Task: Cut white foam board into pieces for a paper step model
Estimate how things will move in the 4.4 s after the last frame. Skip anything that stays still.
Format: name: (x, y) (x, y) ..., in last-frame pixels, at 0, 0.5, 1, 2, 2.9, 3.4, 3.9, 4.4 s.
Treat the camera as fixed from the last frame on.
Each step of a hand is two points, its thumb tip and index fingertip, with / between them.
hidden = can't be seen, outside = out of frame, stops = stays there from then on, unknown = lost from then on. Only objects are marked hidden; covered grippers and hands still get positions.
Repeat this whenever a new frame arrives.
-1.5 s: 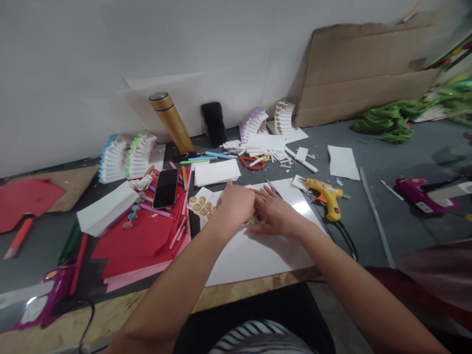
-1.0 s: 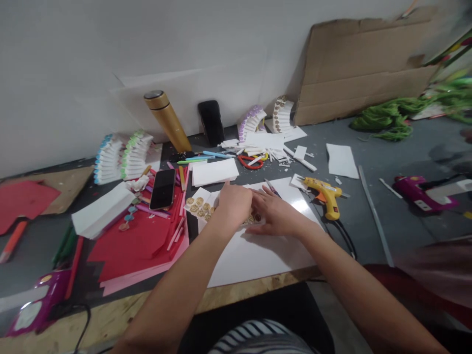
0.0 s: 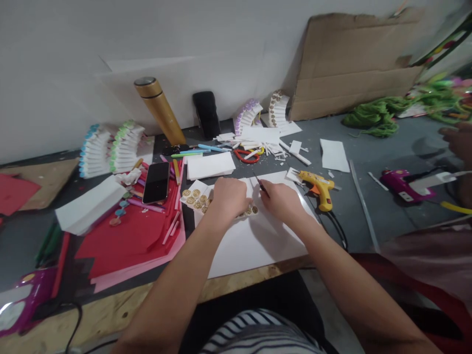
craft knife with dark handle: (263, 188) (253, 188) (249, 190) (250, 195) (255, 207) (259, 215) (261, 220) (264, 231)
right hand: (265, 192)/(262, 188) (256, 196)/(254, 194) (253, 197)/(252, 196) (253, 200)/(255, 203) (262, 217)/(260, 214) (267, 228)/(263, 216) (270, 236)/(264, 219) (275, 250)/(269, 230)

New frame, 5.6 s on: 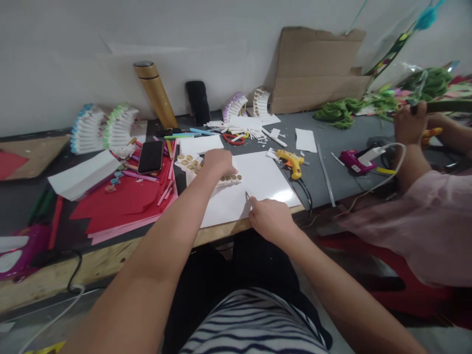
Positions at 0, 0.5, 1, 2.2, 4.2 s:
craft knife with dark handle: (249, 199) (251, 206) (253, 213) (301, 199) (242, 147)
left hand: (235, 173)/(226, 166) (236, 174)/(226, 165) (236, 175)/(226, 166) (237, 164)/(228, 162) (161, 158)/(170, 155)
right hand: (256, 210)/(254, 206) (258, 218)/(256, 209) (262, 229)/(258, 214) (302, 207)/(301, 206) (236, 155)/(238, 159)

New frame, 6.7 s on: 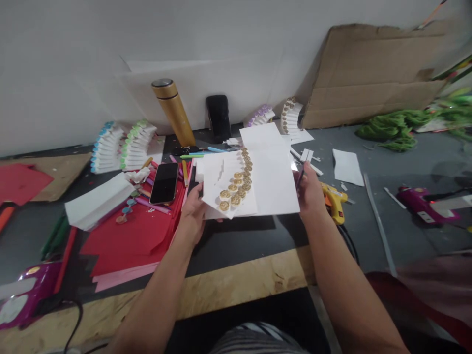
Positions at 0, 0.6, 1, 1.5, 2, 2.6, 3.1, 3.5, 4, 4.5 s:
craft knife with dark handle: (302, 171) (308, 174) (288, 177) (275, 182) (281, 181) (312, 164) (300, 169) (291, 174) (292, 175) (275, 182)
white pleated paper fan with gold circles: (233, 185) (243, 192) (250, 191) (249, 193) (247, 196) (230, 205) (236, 212) (235, 209) (236, 214) (239, 220)
white foam board sheet: (260, 183) (253, 186) (247, 190) (246, 191) (248, 194) (263, 197) (260, 204) (259, 205) (257, 210) (255, 219)
left hand: (216, 198)/(211, 183) (225, 209)/(221, 191) (232, 209)/(228, 193) (228, 201)/(226, 193) (228, 202)/(227, 196) (220, 207)/(220, 194) (219, 214)/(222, 203) (218, 218)/(220, 204) (221, 221)/(219, 209) (225, 231)/(217, 220)
right hand: (302, 162)/(277, 175) (297, 175)/(296, 171) (267, 189)/(266, 187) (263, 198)/(261, 192) (269, 188)/(267, 187) (296, 168)/(301, 184) (287, 176)/(289, 184) (283, 182)/(284, 183) (287, 180)/(284, 184) (260, 193)/(258, 197)

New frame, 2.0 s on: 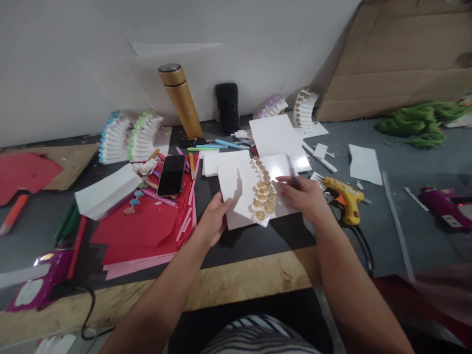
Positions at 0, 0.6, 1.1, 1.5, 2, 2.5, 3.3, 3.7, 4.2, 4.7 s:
craft knife with dark handle: (294, 177) (330, 159) (315, 164) (304, 170) (305, 170) (288, 178) (277, 182) (272, 185) (271, 187) (276, 186)
white pleated paper fan with gold circles: (257, 192) (238, 200) (245, 207) (243, 204) (244, 209) (248, 216) (252, 210) (249, 211) (248, 211) (252, 208)
white foam board sheet: (258, 190) (276, 193) (272, 200) (270, 201) (268, 207) (270, 218) (270, 216) (266, 215) stops
left hand: (236, 197)/(235, 190) (228, 202)/(228, 189) (227, 209)/(230, 198) (226, 213)/(228, 199) (230, 217)/(227, 203) (234, 227)/(224, 214) (237, 219)/(226, 210) (236, 225)/(221, 205) (230, 227)/(216, 201) (223, 211)/(211, 192)
right hand: (280, 184)/(277, 182) (311, 163)/(316, 180) (300, 171)/(301, 180) (294, 177)/(295, 179) (299, 175)/(295, 179) (271, 189)/(268, 192) (266, 205)/(262, 196) (265, 206)/(261, 193) stops

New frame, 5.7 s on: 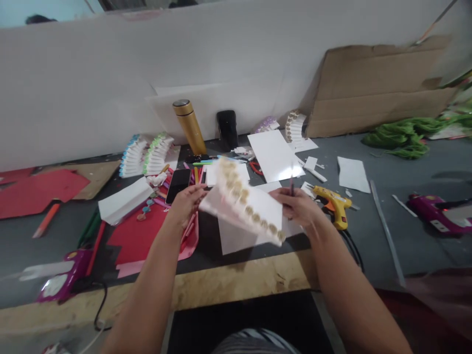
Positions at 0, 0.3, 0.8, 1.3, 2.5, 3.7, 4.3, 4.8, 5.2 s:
craft knife with dark handle: (292, 186) (331, 175) (320, 172) (283, 214) (266, 221) (263, 220) (262, 224) (262, 225) (268, 221)
white pleated paper fan with gold circles: (240, 202) (295, 143) (279, 154) (239, 213) (239, 212) (238, 212) (238, 213) (237, 212) (236, 204)
white foam board sheet: (257, 221) (257, 221) (261, 217) (263, 213) stops
left hand: (208, 190)/(209, 187) (215, 199)/(214, 192) (226, 211)/(223, 198) (218, 204)/(219, 191) (219, 199)/(221, 194) (218, 199)/(221, 195) (219, 198)/(221, 195) (202, 197)/(208, 189) (255, 251)/(253, 246)
right hand: (272, 195)/(271, 197) (301, 176)/(308, 182) (292, 178)/(294, 175) (264, 226)/(265, 215) (261, 240)/(260, 211) (261, 241)/(258, 207) (263, 240)/(256, 209) (261, 240)/(257, 210) (261, 230)/(259, 211)

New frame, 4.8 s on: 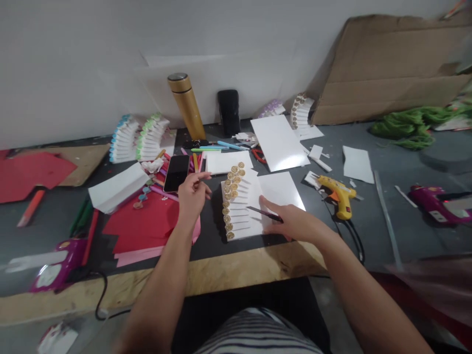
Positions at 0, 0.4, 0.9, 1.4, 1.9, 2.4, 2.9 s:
craft knife with dark handle: (267, 214) (272, 210) (274, 206) (288, 185) (285, 183) (263, 179) (260, 180)
white pleated paper fan with gold circles: (241, 202) (240, 193) (240, 196) (238, 195) (238, 193) stops
left hand: (204, 185)/(211, 176) (260, 241)/(258, 235) (263, 224)/(268, 215) (257, 220)/(264, 212) (257, 213)/(261, 209) (259, 207)/(273, 196) (263, 206)/(275, 192)
right hand: (267, 230)/(261, 199) (266, 219)/(262, 200) (268, 215)/(263, 208) (290, 195)/(288, 201) (292, 191)/(285, 192) (270, 190)/(265, 181) (265, 190)/(264, 185)

